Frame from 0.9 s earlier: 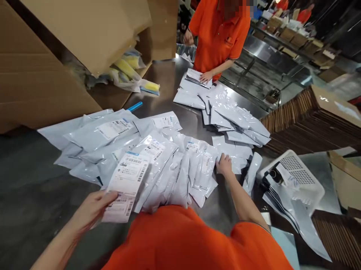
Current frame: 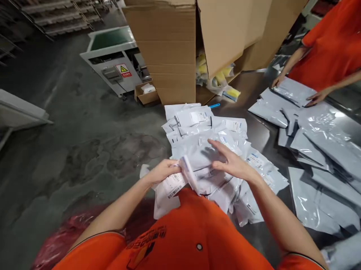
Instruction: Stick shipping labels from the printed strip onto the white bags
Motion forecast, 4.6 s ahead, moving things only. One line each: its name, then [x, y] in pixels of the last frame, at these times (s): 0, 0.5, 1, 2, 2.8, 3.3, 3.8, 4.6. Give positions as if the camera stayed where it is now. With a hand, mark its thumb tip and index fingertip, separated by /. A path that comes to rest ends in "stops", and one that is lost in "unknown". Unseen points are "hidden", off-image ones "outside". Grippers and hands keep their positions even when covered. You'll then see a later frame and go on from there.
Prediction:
strip of printed shipping labels: [171, 187] [185, 174] [181, 186] [180, 158] [197, 155] [205, 154] [229, 166] [205, 168]
white mailer bag: [204, 159] [215, 147] [215, 147] [215, 147] [215, 147] hidden hidden hidden
white mailer bag: hidden hidden [177, 151] [195, 115] stops
white mailer bag: [313, 202] [313, 202] [313, 202] [313, 202] [313, 202] [313, 202] [313, 197] [254, 173]
left hand: [183, 170]/[183, 171] [196, 159]/[196, 163] [195, 167]/[198, 167] [190, 146]/[182, 149] unknown
right hand: [213, 162]/[211, 141] [211, 147]/[215, 142] [187, 143]/[186, 145] [191, 147]/[194, 151] [191, 133]/[197, 127] [228, 139]/[228, 135] [310, 203]/[318, 201] [266, 165]/[264, 162]

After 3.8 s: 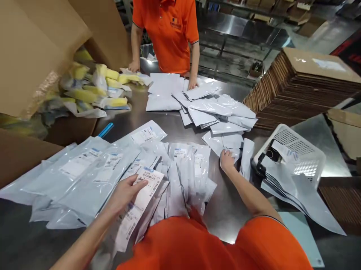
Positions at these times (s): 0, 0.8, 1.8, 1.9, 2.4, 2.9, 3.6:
strip of printed shipping labels: [137, 206] [115, 234] outside outside [134, 225] [90, 226] outside
white mailer bag: [222, 145] [174, 176] [148, 186] [148, 186] [148, 186] [148, 186] hidden
white mailer bag: hidden [230, 143] [230, 143] [230, 143] [230, 143] [206, 159] [114, 218]
single shipping label: hidden hidden [154, 172] [147, 180] [147, 184] [147, 184] hidden
left hand: [150, 180]/[147, 183] [114, 195]/[120, 188] outside/[75, 254] outside/[67, 258] [122, 212]/[128, 210] [84, 219]/[90, 209] outside
right hand: [221, 154]/[223, 147] [164, 173]/[164, 169] [155, 164]/[161, 159] [150, 173]/[152, 161] [187, 159]/[188, 148] unknown

